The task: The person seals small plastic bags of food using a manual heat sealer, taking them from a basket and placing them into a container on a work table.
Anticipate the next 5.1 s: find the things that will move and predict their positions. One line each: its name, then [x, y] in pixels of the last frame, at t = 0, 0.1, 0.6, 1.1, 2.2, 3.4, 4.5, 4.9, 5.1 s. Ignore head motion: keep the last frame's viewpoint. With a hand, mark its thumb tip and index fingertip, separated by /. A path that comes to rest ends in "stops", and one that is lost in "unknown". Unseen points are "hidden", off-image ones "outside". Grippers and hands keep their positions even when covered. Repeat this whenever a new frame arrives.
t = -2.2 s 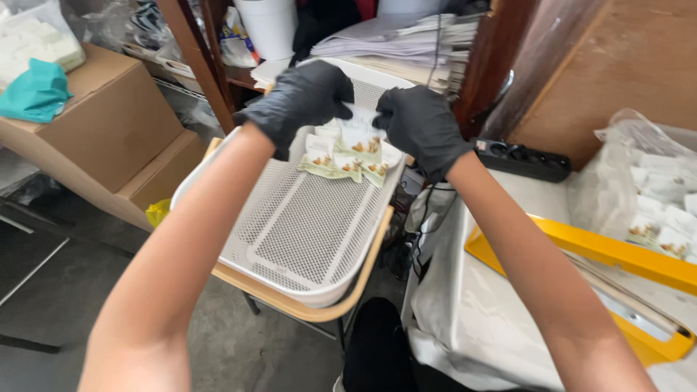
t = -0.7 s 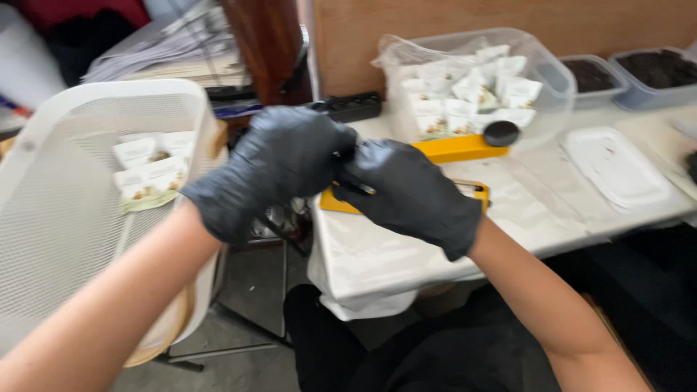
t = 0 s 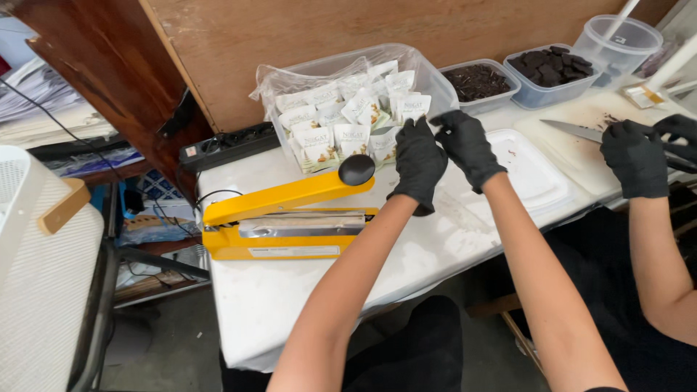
white nougat pouch: [412, 109] [412, 109] [407, 106] [437, 108] [329, 248] [323, 256] [319, 267] [312, 252] [313, 247]
left hand: [435, 146]/[422, 117] [433, 137]/[413, 104] [407, 120]/[386, 98] [434, 106]/[423, 98] [308, 234]/[305, 235] [306, 231]/[302, 235] [317, 254]/[311, 272] [321, 254]/[313, 256] [313, 245]/[309, 251]
right hand: [436, 133]/[433, 118] [432, 123]/[427, 104] [418, 115]/[414, 91] [435, 106]/[444, 91] [338, 229]/[345, 215] [329, 234]/[339, 226] [338, 237]/[348, 243] [349, 220]/[356, 212] [357, 228]/[346, 217]

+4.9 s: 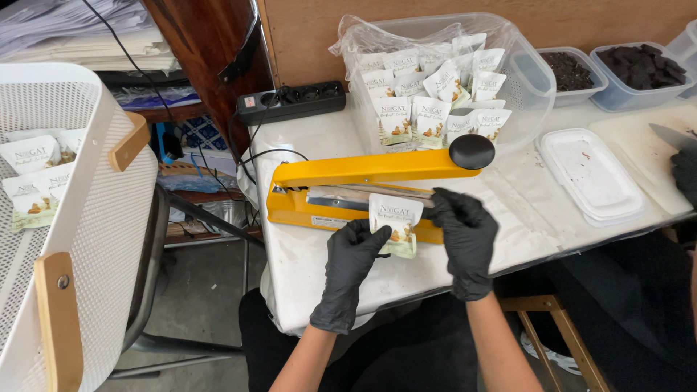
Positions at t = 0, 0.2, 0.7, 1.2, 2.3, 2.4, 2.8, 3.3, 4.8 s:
left hand: [402, 228]/[386, 228] [394, 217]/[382, 222] [392, 212]/[380, 219] stops
right hand: [432, 196]/[441, 189] [445, 206]/[439, 193] [434, 229]/[418, 201] [420, 219]/[416, 187] [444, 164]/[442, 155] [443, 168]/[441, 156] [438, 176]/[432, 170] [435, 174]/[429, 168] [435, 176]/[427, 167]

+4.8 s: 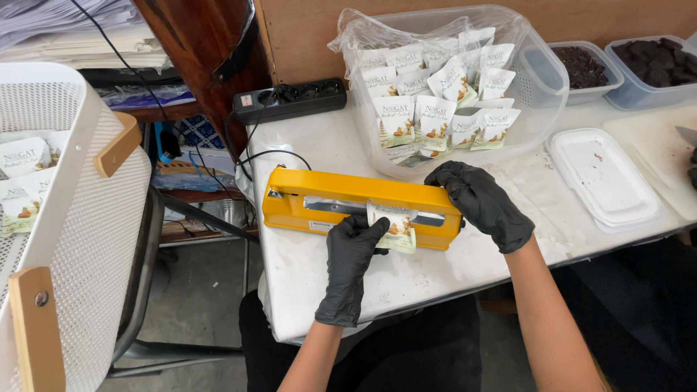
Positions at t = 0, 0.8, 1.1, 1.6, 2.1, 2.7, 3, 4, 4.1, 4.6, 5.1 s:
yellow heat sealer: [362, 201] [362, 201] [362, 201] [362, 201] [362, 200] [362, 200] [365, 188] stops
white nougat pouch: [392, 228] [392, 227] [392, 227] [392, 228] [392, 227] [392, 226] [392, 219] [403, 231] [404, 234] [397, 247] [397, 247]
left hand: [391, 217]/[377, 223] [391, 216]/[378, 223] [391, 217]/[379, 223] [390, 216]/[376, 223] [392, 216]/[379, 222] [390, 215]/[377, 222] [390, 217]/[378, 222] [388, 232]/[380, 209] [388, 229]/[385, 213] [395, 235]/[392, 213] [397, 232]/[393, 216]
right hand: [436, 180]/[428, 170] [433, 180]/[425, 172] [431, 179]/[424, 170] [429, 177]/[428, 167] [431, 176]/[427, 166] [434, 176]/[427, 168] [472, 129]/[448, 127] [424, 223]/[425, 217] [415, 228]/[418, 221] [402, 225]/[403, 225] [400, 233]/[400, 225]

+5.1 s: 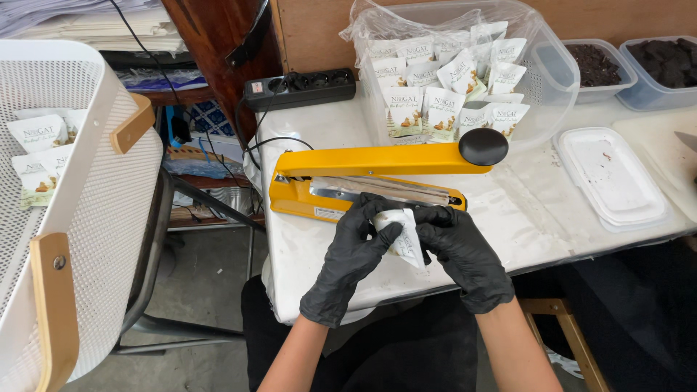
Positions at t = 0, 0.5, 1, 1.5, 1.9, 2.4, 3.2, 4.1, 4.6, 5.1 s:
white nougat pouch: [401, 234] [390, 222] [337, 231] outside outside [40, 133] [32, 121] stops
left hand: [402, 221]/[398, 206] [392, 212]/[378, 209] [350, 227]/[338, 212] outside outside [46, 156]/[45, 148] [81, 214]/[73, 192] [438, 82]/[435, 96] [454, 131]/[462, 104] [460, 130]/[465, 104]
right hand: [404, 222]/[405, 215] [402, 225]/[411, 214] [369, 228]/[376, 224] outside/[40, 216] [72, 107]/[48, 119] [110, 153]/[109, 142] [98, 177]/[87, 172] [487, 81]/[474, 80] [480, 124]/[485, 100] [488, 108]/[493, 105]

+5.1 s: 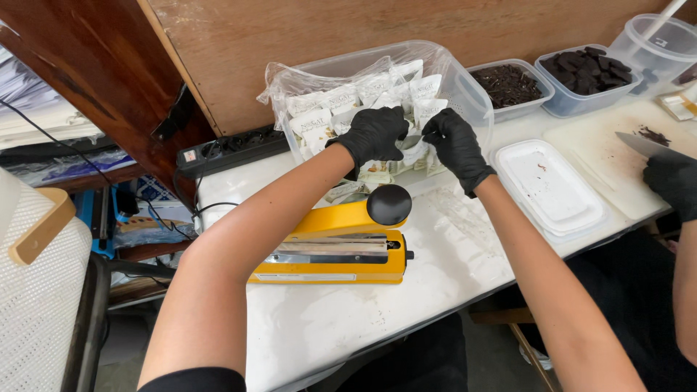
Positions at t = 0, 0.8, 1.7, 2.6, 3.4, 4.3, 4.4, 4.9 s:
white nougat pouch: [412, 152] [419, 121] [394, 288] [352, 285] [336, 293] [344, 301] [344, 296] [330, 294]
left hand: [401, 159]/[400, 135] [398, 118]/[395, 111] [398, 283]/[386, 254] [333, 273]/[321, 264] [331, 270]/[323, 268] [327, 274]/[324, 292] [336, 281]/[331, 285] [322, 270]/[320, 276]
right hand: [423, 135]/[426, 132] [440, 105]/[446, 102] [397, 272]/[410, 235] [365, 256]/[373, 247] [346, 262]/[354, 260] [350, 269]/[361, 267] [355, 268]/[365, 269] [346, 270]/[352, 266]

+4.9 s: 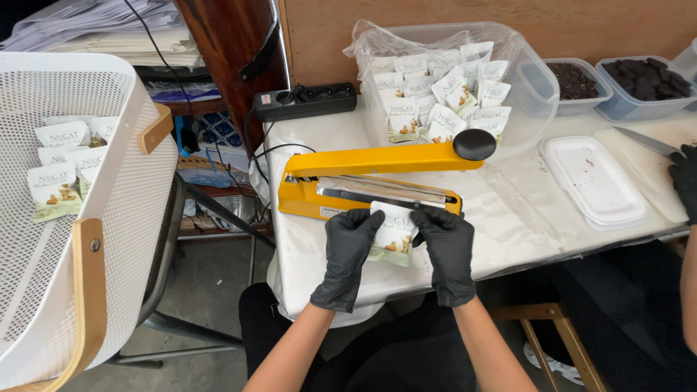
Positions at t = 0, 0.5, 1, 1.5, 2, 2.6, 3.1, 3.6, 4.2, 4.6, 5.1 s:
yellow heat sealer: [376, 175] [376, 175] [376, 175] [376, 175] [376, 175] [376, 175] [372, 179] [372, 187] stops
white nougat pouch: [392, 233] [396, 209] [400, 206] [397, 201] [396, 200] [397, 202] [399, 209] [401, 214] stops
left hand: [382, 215]/[378, 220] [389, 194]/[380, 199] [401, 214]/[395, 219] [391, 205]/[388, 213] [382, 226]/[382, 189] [389, 224]/[397, 203] [371, 221]/[397, 200] [374, 221]/[397, 202] [392, 225]/[398, 203] stops
right hand: [411, 212]/[416, 211] [391, 243]/[378, 228] [403, 238]/[391, 222] [397, 229]/[385, 210] [397, 229]/[388, 211] [387, 238]/[389, 217] [461, 152]/[446, 147] [449, 167]/[448, 167] [442, 189]/[450, 181] [441, 192]/[445, 178] [437, 183]/[439, 174]

